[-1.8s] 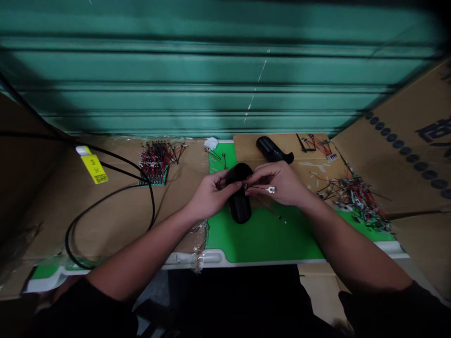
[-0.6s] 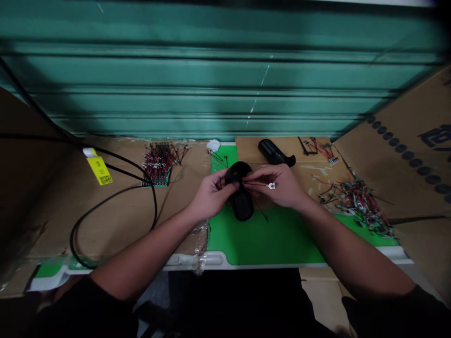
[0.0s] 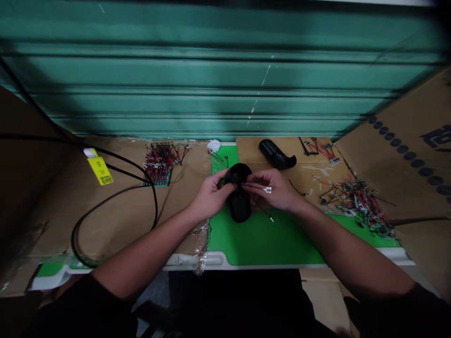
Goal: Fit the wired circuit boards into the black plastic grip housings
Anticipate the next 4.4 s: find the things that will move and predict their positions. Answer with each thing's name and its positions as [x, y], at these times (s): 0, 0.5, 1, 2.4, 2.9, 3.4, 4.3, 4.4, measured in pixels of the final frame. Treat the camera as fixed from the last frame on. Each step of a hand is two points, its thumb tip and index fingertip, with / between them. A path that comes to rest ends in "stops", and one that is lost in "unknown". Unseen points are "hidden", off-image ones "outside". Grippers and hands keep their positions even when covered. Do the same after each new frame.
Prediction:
black plastic grip housing: [239, 193] [233, 191] [229, 186] [241, 205] [240, 206] [240, 206] [237, 200] [238, 199]
left hand: [241, 185]/[242, 176] [243, 177]/[237, 178] [237, 178]/[233, 177] [246, 195]/[247, 186] [246, 196]/[247, 190] [245, 194]/[249, 189] [241, 188]/[245, 186] [241, 187]/[245, 185]
right hand: [240, 192]/[245, 189] [240, 186]/[241, 188] [245, 195]/[250, 193] [246, 187]/[244, 185] [251, 191]/[241, 187] [245, 187]/[240, 187] [247, 191]/[243, 186] [246, 194]/[241, 186]

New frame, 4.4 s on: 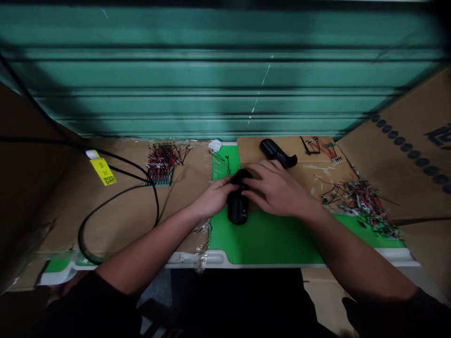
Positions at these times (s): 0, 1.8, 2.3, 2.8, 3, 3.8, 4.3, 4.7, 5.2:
black plastic grip housing: [277, 153] [277, 153] [277, 153] [273, 155] [266, 160] [242, 196] stops
small circuit board with red and black wires: [228, 164] [228, 164] [228, 164] [228, 164] [228, 164] [239, 164] [242, 165] [245, 170] [243, 163]
right hand: [246, 194]/[242, 185] [233, 205]/[232, 197] [248, 182]/[247, 178] [273, 163]/[280, 156] [270, 168]/[271, 155] [255, 174]/[252, 162] [251, 178]/[247, 180] [256, 172]/[257, 178] [254, 175]/[252, 167]

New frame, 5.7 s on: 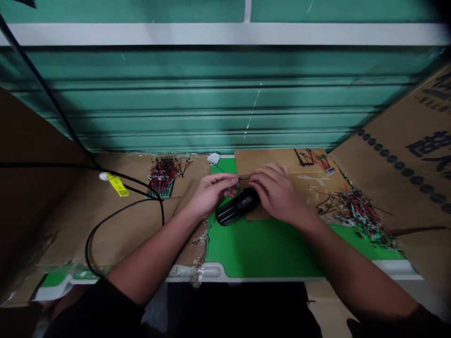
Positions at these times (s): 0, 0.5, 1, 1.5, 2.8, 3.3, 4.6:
black plastic grip housing: [237, 207] [237, 207] [237, 207] [237, 208] [241, 186] stops
small circuit board with red and black wires: [241, 177] [243, 184] [243, 177] [255, 173] [251, 182] stops
left hand: [240, 181]/[239, 178] [242, 186]/[241, 184] [240, 183]/[240, 174] [246, 201]/[238, 181] [254, 204]/[247, 180] stops
right hand: [253, 183]/[249, 185] [255, 184]/[250, 183] [245, 188]/[243, 179] [251, 180]/[251, 176] [249, 186]/[247, 182] [251, 187]/[249, 184] [252, 182]/[251, 183]

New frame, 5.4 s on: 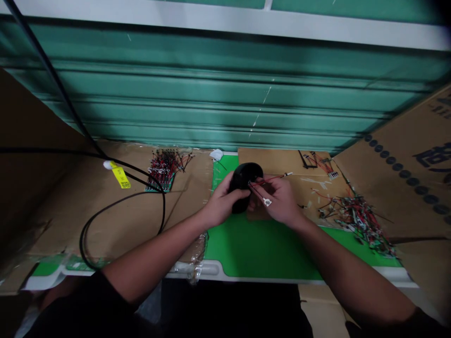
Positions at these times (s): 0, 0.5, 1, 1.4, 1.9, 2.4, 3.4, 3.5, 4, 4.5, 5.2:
black plastic grip housing: [244, 186] [232, 184] [233, 185] [234, 186] [240, 196] [242, 205] [243, 203] [243, 202] [243, 199] stops
left hand: [252, 194]/[249, 176] [243, 178]/[236, 178] [244, 183]/[235, 178] [244, 185]/[235, 178] [252, 198]/[245, 179] [253, 191]/[254, 185] [245, 183]/[253, 181] [245, 183]/[252, 179] [246, 184]/[249, 179] stops
right hand: [248, 186]/[251, 191] [256, 194]/[247, 191] [262, 176]/[264, 164] [267, 184]/[258, 176] [266, 188]/[258, 188] [256, 189]/[252, 189] [258, 185]/[252, 183] [259, 186]/[251, 183] [259, 187]/[250, 185] [251, 194]/[245, 188] [252, 195]/[246, 188]

